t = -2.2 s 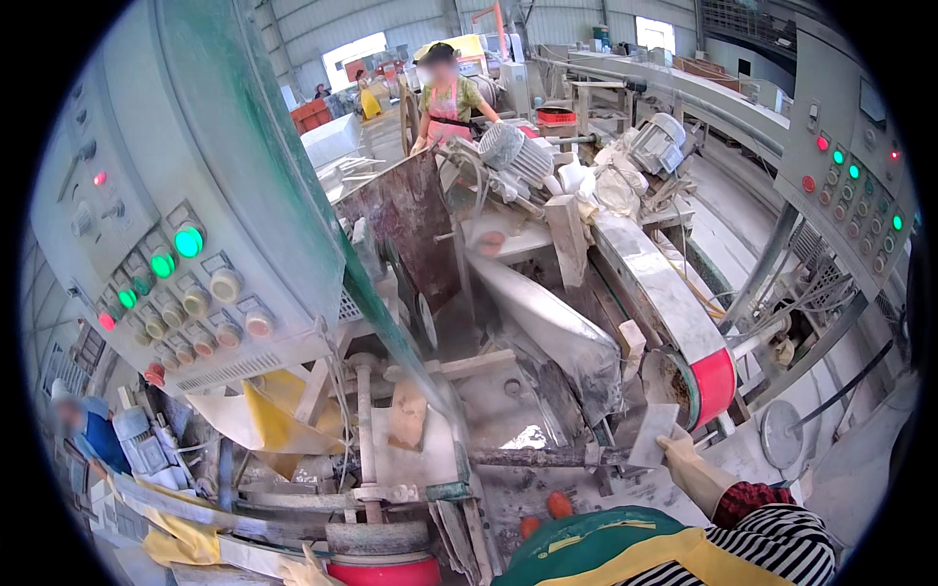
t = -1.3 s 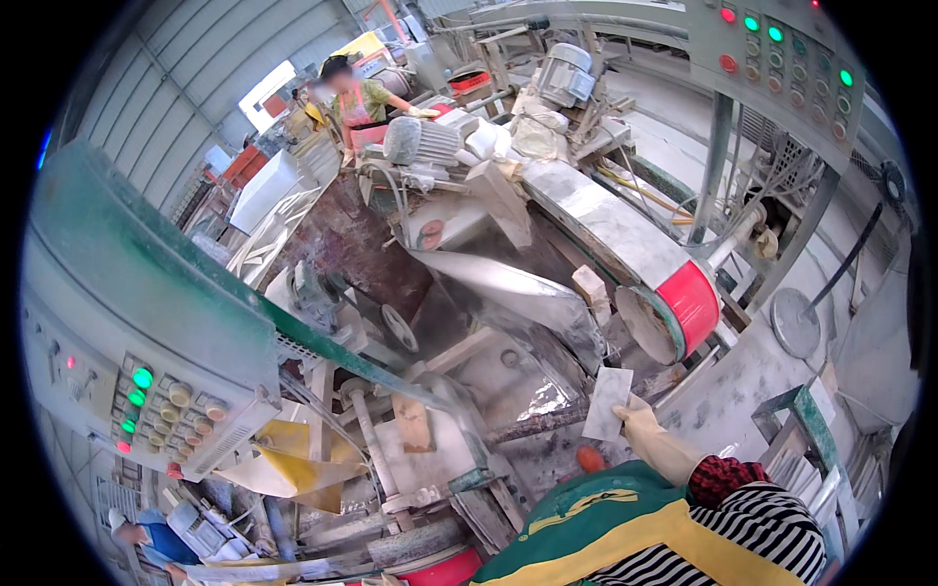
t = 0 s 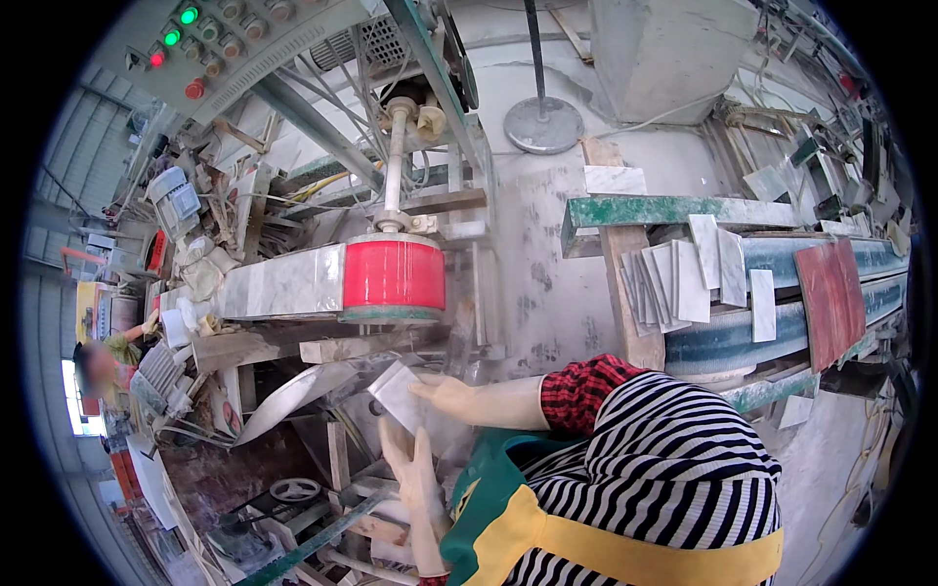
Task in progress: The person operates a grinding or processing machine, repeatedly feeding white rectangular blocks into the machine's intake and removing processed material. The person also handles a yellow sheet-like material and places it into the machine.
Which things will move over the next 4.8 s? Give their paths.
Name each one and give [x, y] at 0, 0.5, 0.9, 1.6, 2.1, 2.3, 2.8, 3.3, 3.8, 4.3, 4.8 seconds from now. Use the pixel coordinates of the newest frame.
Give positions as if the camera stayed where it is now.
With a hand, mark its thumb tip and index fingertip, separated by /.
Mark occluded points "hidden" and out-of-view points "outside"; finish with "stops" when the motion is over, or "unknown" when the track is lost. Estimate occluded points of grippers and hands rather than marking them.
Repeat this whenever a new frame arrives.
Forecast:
white marble tile: [399, 394] [414, 391] [515, 303] [609, 190] [610, 198] [610, 198] hidden hidden hidden hidden hidden
left hand: [425, 436]/[385, 420] [453, 430]/[404, 411] [430, 467]/[410, 455] [456, 512]/[448, 506] [430, 546]/[418, 545] outside outside outside outside outside outside
right hand: [408, 387]/[404, 382] [410, 419]/[423, 380] [511, 332]/[524, 288] [618, 213]/[588, 183] [585, 236]/[555, 190] [527, 318]/[495, 280] [483, 356]/[483, 350] [453, 386]/[444, 378] [455, 401]/[446, 395] [459, 393]/[448, 389] [453, 404]/[442, 401]

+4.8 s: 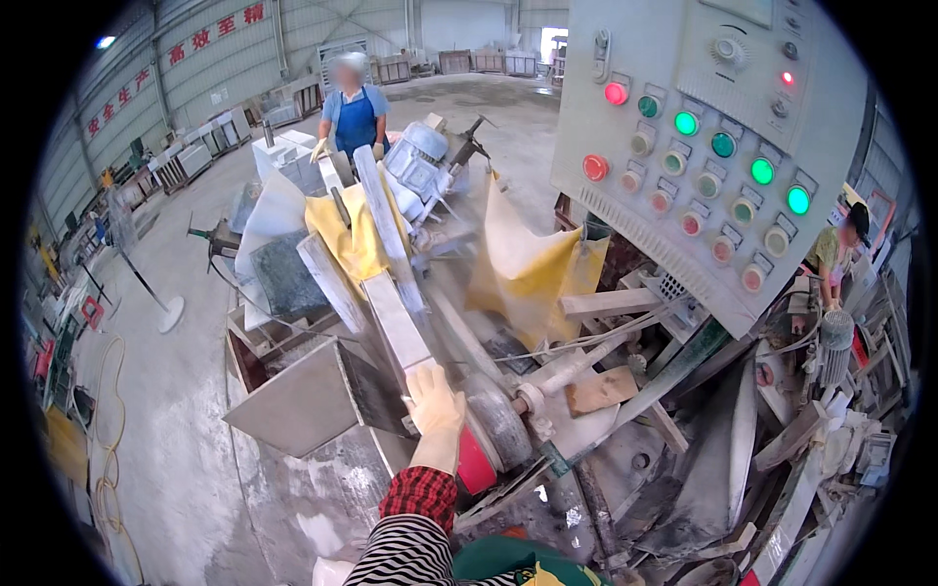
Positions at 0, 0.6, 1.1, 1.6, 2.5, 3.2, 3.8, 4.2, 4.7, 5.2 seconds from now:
white marble tile: [424, 379] [465, 424] [685, 492] [738, 584] [748, 580] hidden hidden hidden hidden hidden
white marble tile: hidden hidden hidden hidden hidden hidden [429, 386] [432, 384] [428, 377] [575, 432]
left hand: [460, 395]/[440, 370] [497, 454]/[489, 424] [655, 537]/[688, 502] [435, 413]/[411, 387] [447, 438]/[424, 406] [492, 465]/[488, 444] [512, 435]/[518, 416] [519, 441]/[522, 420] [521, 446]/[527, 425] [517, 451]/[524, 432]
right hand: [609, 563]/[616, 552] [626, 550]/[631, 538] [665, 512]/[677, 492] [734, 584]/outside outside [654, 493]/[659, 476] [485, 408]/[491, 378] [426, 406]/[449, 366] [438, 409]/[454, 365] [588, 444]/[581, 439]

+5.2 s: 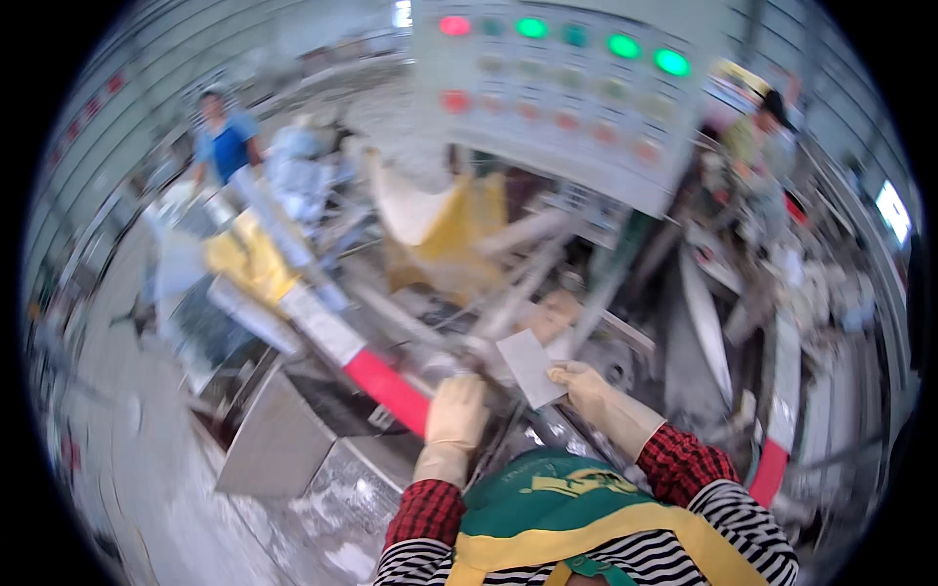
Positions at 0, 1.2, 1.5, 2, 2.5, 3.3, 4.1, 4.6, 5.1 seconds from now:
white marble tile: [531, 368] [771, 449] [769, 447] [770, 447] [776, 445] [772, 444] hidden hidden hidden
white marble tile: hidden hidden hidden hidden hidden hidden [368, 366] [377, 377] [510, 384]
left hand: [483, 407]/[481, 386] [414, 391]/[398, 370] [414, 395]/[398, 371] [413, 400]/[396, 372] [422, 406]/[407, 377] [440, 416]/[423, 388] [394, 372]/[348, 367] [405, 389]/[357, 379] [534, 422]/[482, 375]
right hand: [548, 375]/[539, 372] [762, 457]/[766, 452] [770, 473]/[780, 471] [759, 470]/[771, 460] [751, 463]/[765, 453] [764, 463]/[776, 458] [679, 486]/[687, 465] [659, 488]/[665, 474] [576, 414]/[565, 397]

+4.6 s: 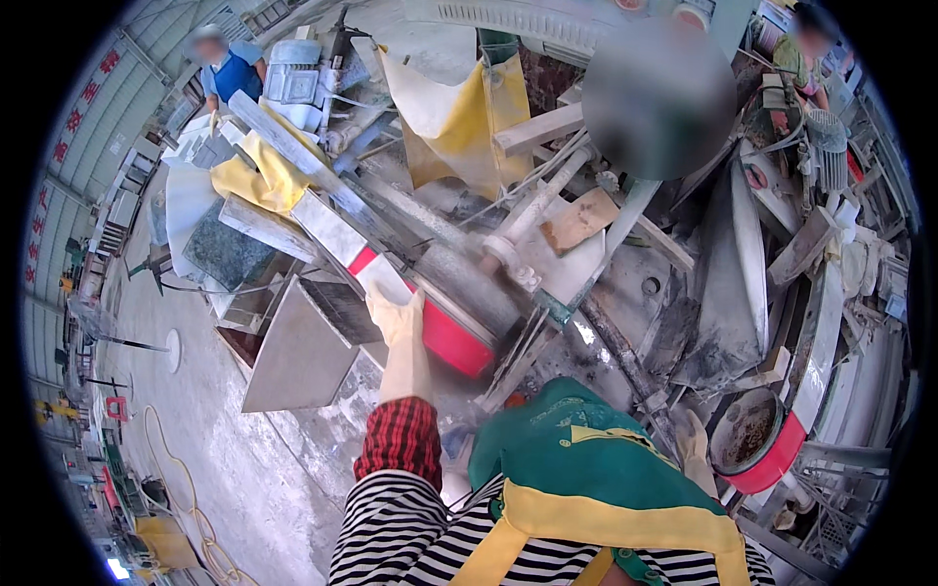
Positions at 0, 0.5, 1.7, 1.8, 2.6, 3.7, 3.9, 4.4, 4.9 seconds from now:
white marble tile: [385, 283] [518, 298] [664, 342] [663, 349] [782, 387] [800, 415] [800, 415] hidden hidden
left hand: [417, 293]/[368, 284] [544, 344]/[491, 284] [646, 359]/[631, 301] [644, 349]/[628, 293] [604, 373]/[600, 327] [520, 306]/[504, 288] [432, 269]/[399, 251] [389, 260]/[352, 254] [401, 285]/[362, 275]
right hand: [678, 426]/[687, 412] [597, 337]/[588, 314] [672, 380]/[653, 344] [675, 383]/[653, 348] [765, 398]/[770, 390] [787, 435]/[791, 435] [738, 420]/[745, 413] [665, 465]/[670, 456] [666, 425]/[669, 414]

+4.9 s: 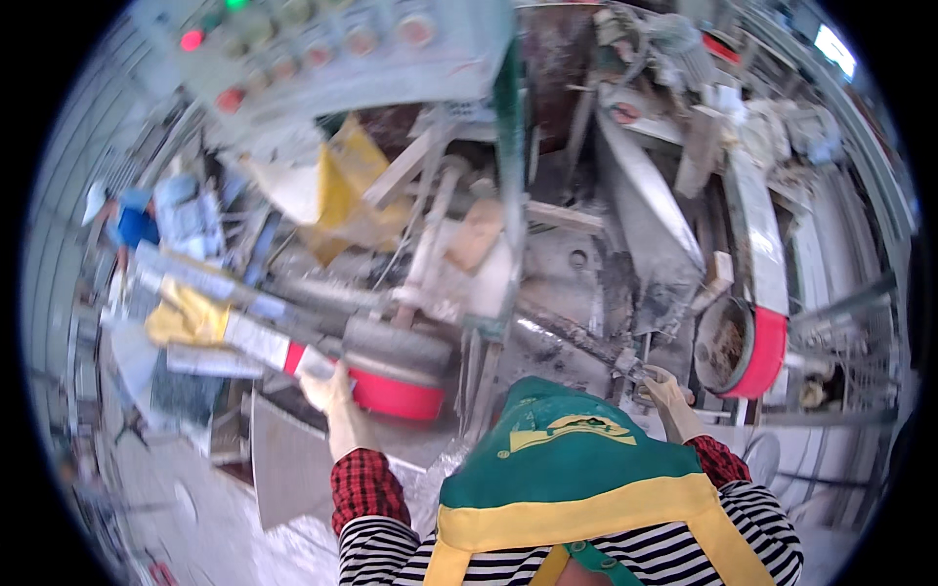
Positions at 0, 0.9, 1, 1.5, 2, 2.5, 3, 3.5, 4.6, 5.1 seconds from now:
white marble tile: [319, 369] [539, 328] [559, 327] [597, 307] [654, 323] [764, 311] [770, 303] [770, 303] hidden hidden
white marble tile: hidden hidden hidden hidden hidden hidden hidden hidden [297, 361] [334, 380]
left hand: [338, 367]/[303, 373] [519, 330]/[512, 309] [538, 329]/[534, 310] [579, 312]/[564, 283] [631, 303]/[594, 255] [557, 361]/[540, 327] [541, 360]/[524, 335] [461, 356]/[445, 338] [330, 348]/[288, 355] [369, 375]/[333, 369]
right hand: [641, 378]/[639, 366] [549, 339]/[537, 310] [565, 312]/[559, 283] [607, 350]/[596, 313] [672, 344]/[638, 336] [751, 318]/[760, 313] [758, 324]/[766, 325] [709, 335]/[713, 326] [636, 353]/[634, 343] [626, 368]/[625, 357]

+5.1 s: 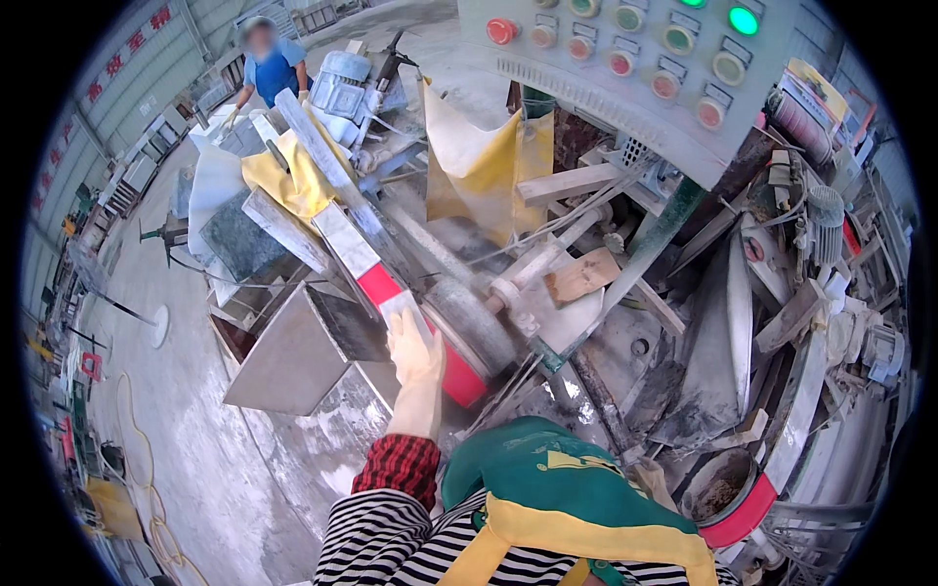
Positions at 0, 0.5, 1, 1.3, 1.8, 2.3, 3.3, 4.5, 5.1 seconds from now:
white marble tile: [406, 318] [564, 364] [603, 374] [611, 371] [583, 341] [567, 378] [681, 542] outside hidden
small white marble fragment: hidden hidden hidden hidden [450, 310] [474, 354] hidden hidden hidden
left hand: [439, 334]/[411, 309] [547, 366]/[540, 332] [566, 369]/[557, 325] [578, 366]/[569, 325] [397, 297]/[422, 271] [460, 320]/[472, 320] [663, 447]/[665, 440] unknown
right hand: [633, 463]/[637, 454] [572, 372]/[560, 357] [629, 371]/[632, 354] [615, 376]/[599, 372] [599, 338]/[586, 341] [585, 360]/[568, 363] [671, 513]/[671, 498] outside [634, 477]/[634, 466]

